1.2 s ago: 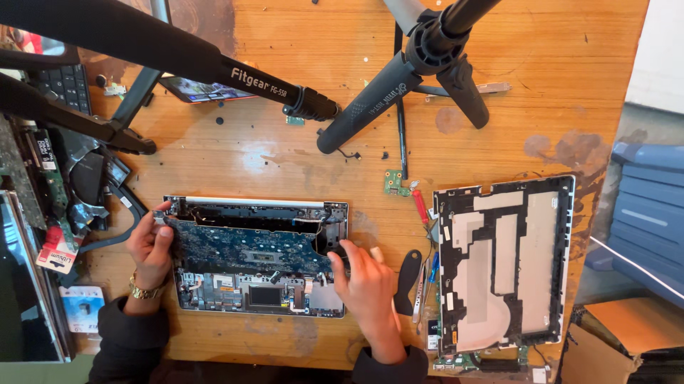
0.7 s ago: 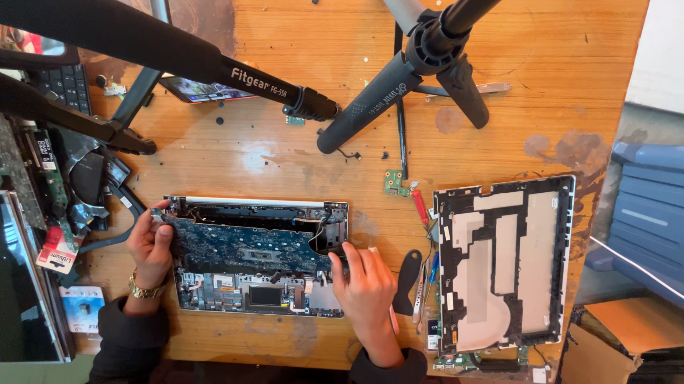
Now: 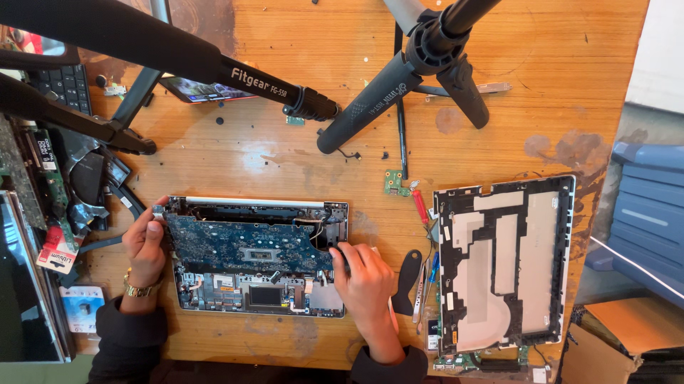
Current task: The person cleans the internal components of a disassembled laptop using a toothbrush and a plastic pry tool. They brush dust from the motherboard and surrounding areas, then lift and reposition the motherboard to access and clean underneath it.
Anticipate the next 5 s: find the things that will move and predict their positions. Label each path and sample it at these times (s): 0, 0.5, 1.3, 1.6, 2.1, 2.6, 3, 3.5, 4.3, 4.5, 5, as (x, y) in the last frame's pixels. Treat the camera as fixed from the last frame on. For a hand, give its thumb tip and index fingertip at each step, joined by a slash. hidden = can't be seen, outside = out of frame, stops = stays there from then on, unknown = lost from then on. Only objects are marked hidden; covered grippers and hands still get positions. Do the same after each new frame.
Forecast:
blue laptop motherboard: (248, 245) (229, 255) (241, 257) (243, 257) (233, 260) (239, 281) (242, 274) (230, 273) (237, 261) (250, 271) (256, 266)
left hand: (155, 224)/(161, 200) (117, 252)/(146, 211) (148, 226)/(158, 231) (151, 225)/(161, 229) (148, 251)/(130, 236) (155, 257)/(133, 245) (160, 251)/(138, 242) (140, 275)/(145, 257) (133, 264)/(162, 247) (140, 259)/(160, 249) (179, 244)/(175, 241)
right hand: (333, 250)/(342, 247) (318, 273)/(335, 265) (326, 263)/(333, 258) (326, 260)/(333, 255) (337, 282)/(334, 271) (340, 292)/(345, 293) (340, 281)/(344, 282) (340, 278)/(335, 277) (344, 268)/(342, 266) (342, 272)/(343, 273) (334, 273)/(337, 262)

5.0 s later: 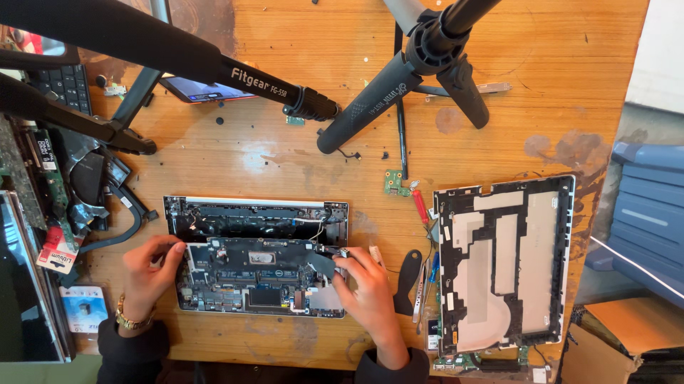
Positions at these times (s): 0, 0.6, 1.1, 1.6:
left hand: (180, 244)/(176, 241) (181, 246)/(175, 247) (227, 279)/(215, 254) (222, 269)/(216, 254)
right hand: (334, 273)/(337, 262) (329, 272)/(332, 263) (308, 283)/(313, 280) (250, 297)/(249, 287)

